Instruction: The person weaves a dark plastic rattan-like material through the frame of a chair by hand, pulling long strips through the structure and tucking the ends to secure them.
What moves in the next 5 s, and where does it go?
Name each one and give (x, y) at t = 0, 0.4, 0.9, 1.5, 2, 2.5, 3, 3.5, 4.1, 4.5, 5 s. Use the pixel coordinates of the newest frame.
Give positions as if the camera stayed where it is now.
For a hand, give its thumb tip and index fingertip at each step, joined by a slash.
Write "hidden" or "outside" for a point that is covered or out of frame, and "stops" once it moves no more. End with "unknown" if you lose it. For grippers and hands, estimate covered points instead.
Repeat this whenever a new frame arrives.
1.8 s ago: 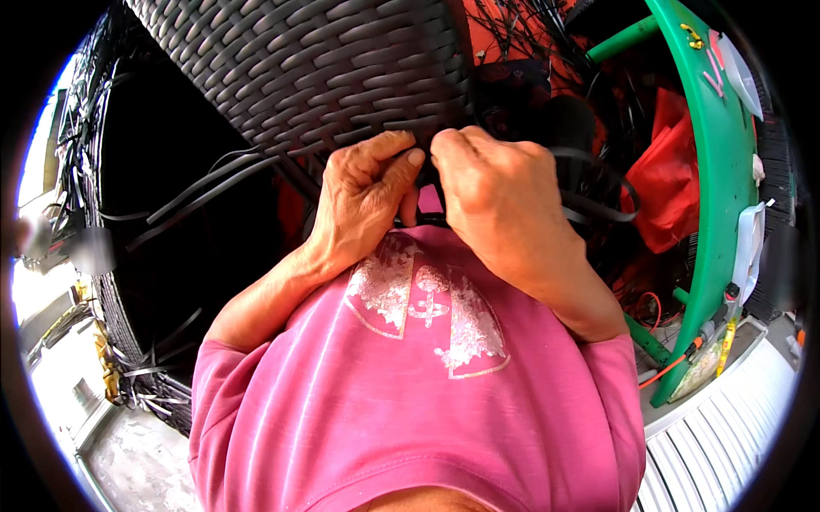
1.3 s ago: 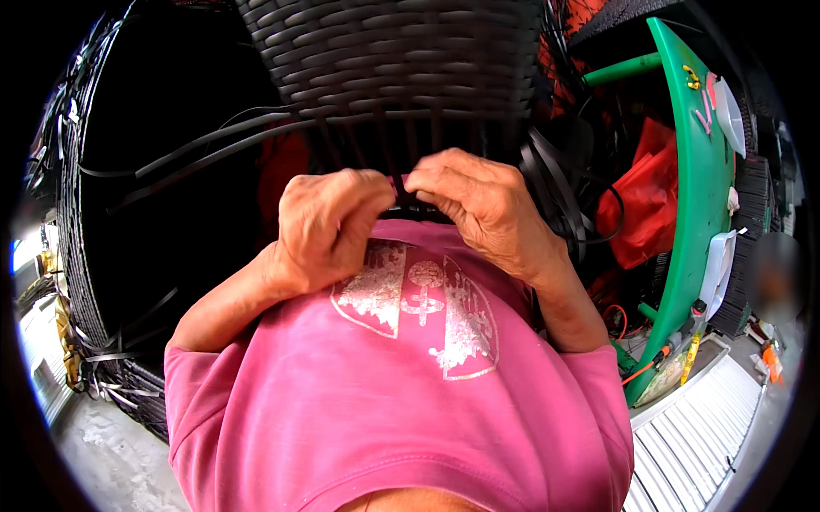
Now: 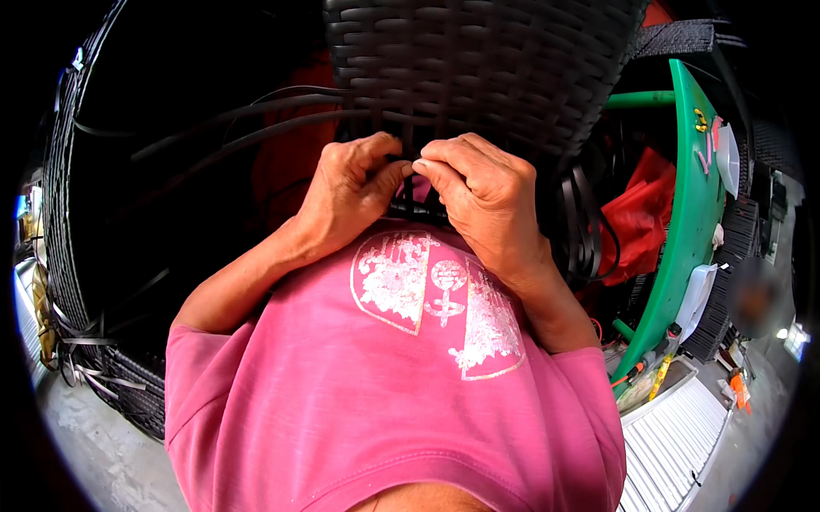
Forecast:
dark plastic rattan strip: (413, 159) (404, 158) (258, 107) hidden hidden hidden hidden hidden hidden hidden hidden
dark plastic rattan strip: hidden hidden hidden (629, 317) (628, 295) (655, 182) (598, 176) (566, 171) (541, 169) (605, 168) (603, 183)
left hand: (408, 164)/(404, 160) (384, 162)/(383, 167) unknown
right hand: (425, 162)/(431, 158) (423, 175)/(427, 160) (590, 197)/(593, 179) (634, 382)/(635, 387) (709, 328)/(711, 327) (658, 221)/(662, 189) (607, 193)/(617, 176) (595, 186)/(599, 181) (564, 176)/(563, 168) (546, 225)/(543, 200) (521, 193)/(519, 186)

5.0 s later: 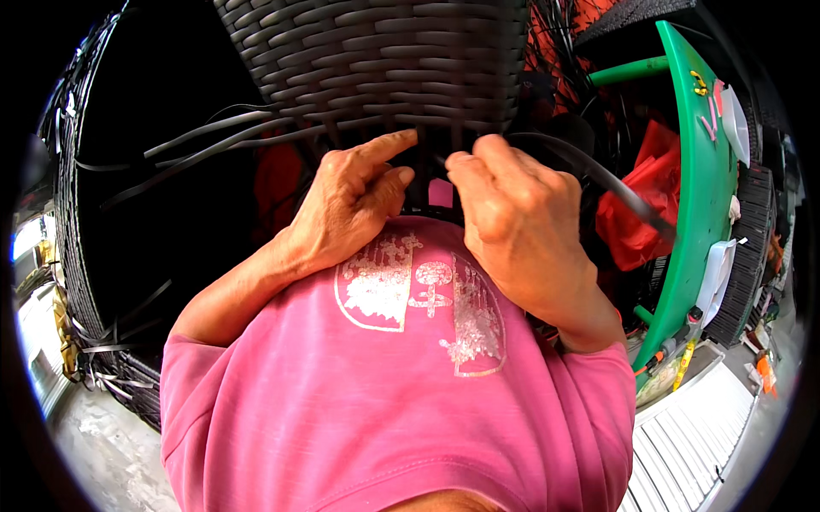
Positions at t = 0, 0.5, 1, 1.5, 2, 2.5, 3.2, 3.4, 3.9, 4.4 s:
dark plastic rattan strip: (564, 148) (538, 160) (371, 175) (394, 160) (375, 165) (219, 108) hidden hidden hidden hidden
dark plastic rattan strip: hidden hidden hidden hidden hidden hidden (463, 275) (436, 284) (342, 268) (461, 206)
left hand: (407, 176)/(414, 146) (374, 200)/(379, 191) (357, 175)/(368, 146) (361, 164)/(381, 146) (359, 166)/(364, 164) (83, 118)/(81, 119) (430, 247)/(470, 236) (408, 333)/(444, 309) (79, 268)/(94, 253) (497, 229)/(522, 218)
right hand: (472, 174)/(464, 166) (416, 188)/(398, 169) (412, 188)/(385, 162) (417, 181)/(402, 165) (405, 172)/(390, 158) (456, 239)/(459, 219) (497, 269)/(511, 247) (465, 268)/(467, 233) (480, 278)/(486, 258) (549, 299)/(581, 251)

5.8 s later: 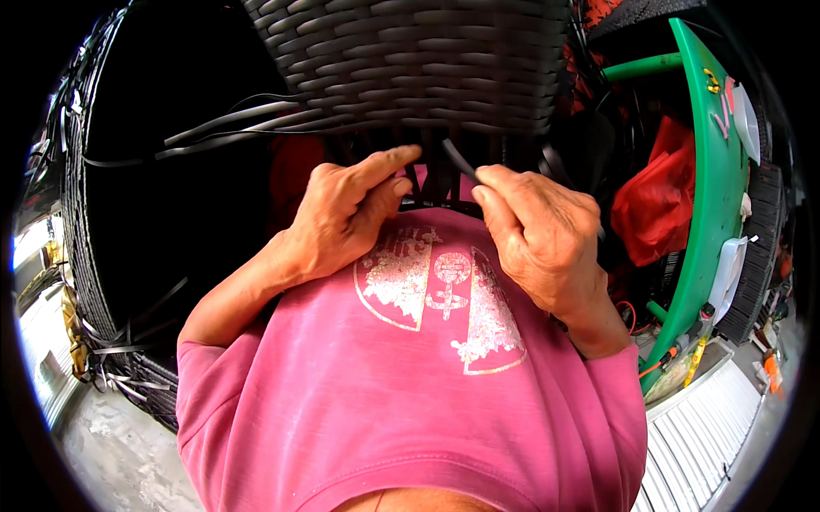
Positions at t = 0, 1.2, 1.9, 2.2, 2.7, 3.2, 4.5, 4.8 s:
dark plastic rattan strip: (461, 161) (388, 159) (246, 127) hidden hidden hidden hidden hidden
dark plastic rattan strip: hidden hidden hidden (567, 208) (604, 309) (637, 257) (552, 170) (553, 167)
left hand: (402, 186)/(416, 154) (381, 168)/(385, 158) (79, 121)/(70, 110) (518, 216)/(555, 199) (550, 247)/(578, 227) (551, 234)/(560, 218) (492, 174)/(486, 158) (489, 177)/(483, 151)
right hand: (480, 197)/(483, 181) (399, 167)/(402, 152) (558, 179)/(561, 160) (564, 259)/(566, 244) (595, 339)/(619, 332) (737, 266)/(744, 245) (577, 185)/(580, 189) (576, 188)/(585, 204)

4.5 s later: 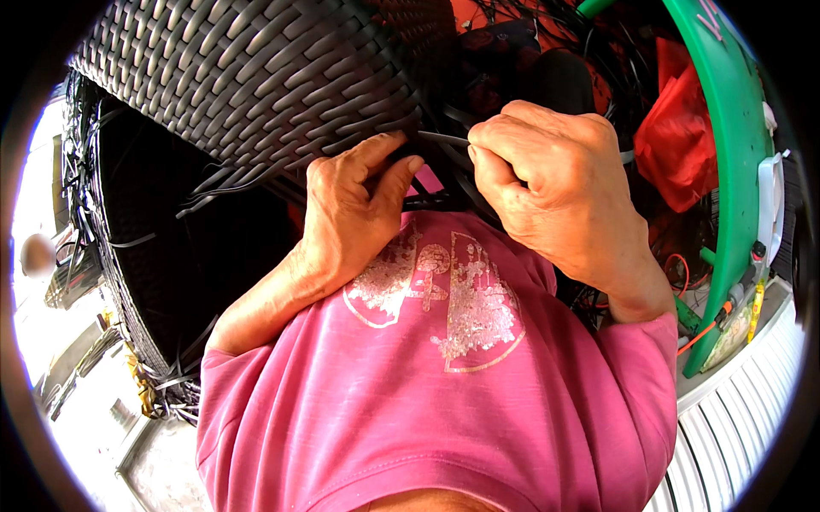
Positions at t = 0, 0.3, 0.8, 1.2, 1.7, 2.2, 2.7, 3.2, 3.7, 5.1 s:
dark plastic rattan strip: (448, 140) (445, 137) (419, 139) (358, 242) (510, 147) (330, 218) (329, 189) (316, 180) (301, 193) hidden
left hand: (412, 165)/(405, 150) (410, 168)/(402, 143) (394, 164)/(391, 155) (335, 239)/(342, 221) (371, 193)/(369, 164) (312, 213)/(316, 193) (324, 205)/(323, 201) (295, 196)/(293, 182) (310, 204)/(303, 182) (432, 198)/(411, 221)
right hand: (492, 144)/(492, 148) (489, 148)/(499, 163) (458, 133)/(460, 129) (384, 231)/(369, 216) (405, 186)/(394, 179) (349, 216)/(334, 194) (354, 198)/(333, 186) (337, 190)/(326, 182) (314, 189)/(304, 182) (450, 278)/(473, 236)

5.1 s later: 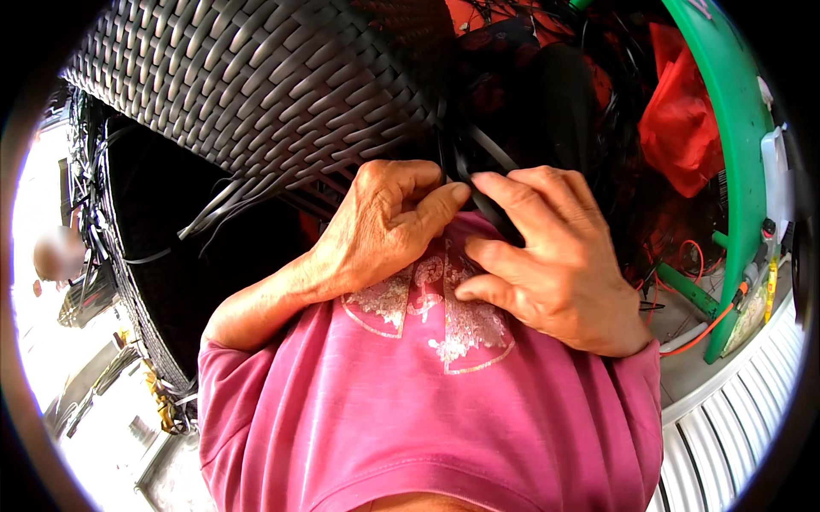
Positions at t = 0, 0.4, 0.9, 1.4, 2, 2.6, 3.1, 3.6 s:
dark plastic rattan strip: (480, 205) (463, 294) (411, 157) (454, 238) (449, 198) (459, 159) (391, 261) (421, 176)
left hand: (452, 194)/(431, 219) (428, 245)/(442, 230) (270, 180)/(299, 161) (436, 252)/(430, 245) (440, 219)/(437, 219) (414, 184)/(413, 166) (366, 262)/(374, 251) (377, 214)/(380, 175)
right hand: (476, 271)/(496, 227) (470, 221)/(438, 195) (505, 162)/(499, 148) (487, 260)/(467, 208) (473, 230)/(462, 202) (523, 175)/(520, 195) (413, 231)/(388, 206) (454, 202)/(442, 193)

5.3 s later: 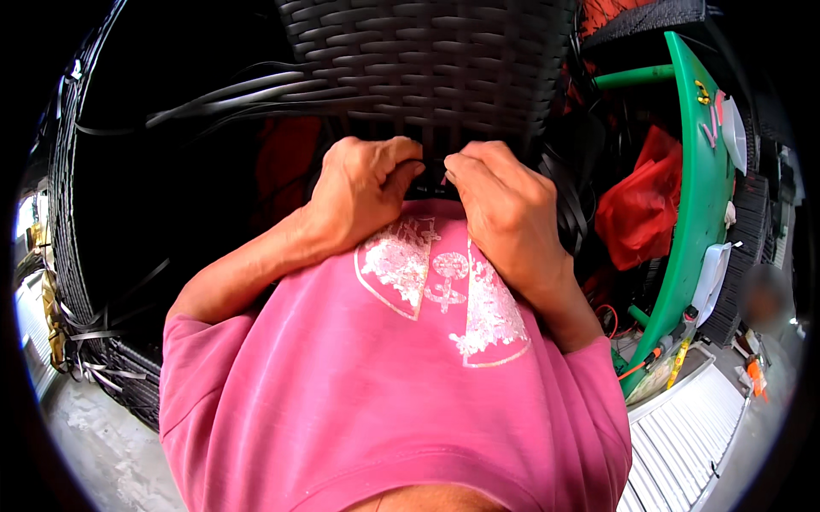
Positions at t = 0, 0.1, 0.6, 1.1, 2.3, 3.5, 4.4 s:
dark plastic rattan strip: (434, 161) (411, 162) (400, 153) (233, 88) hidden hidden hidden
dark plastic rattan strip: hidden hidden hidden hidden (469, 304) (484, 176) (499, 206)
left hand: (410, 167)/(417, 158) (392, 178)/(403, 171) (378, 158)/(384, 137) (142, 73)/(145, 73) (419, 190)/(452, 182) (366, 148)/(379, 153) (463, 210)/(465, 207)
right hand: (466, 186)/(454, 167) (440, 194)/(426, 167) (417, 166)/(418, 156) (499, 240)/(510, 202) (540, 244)/(557, 246) (562, 206)/(571, 187) (533, 240)/(537, 211)

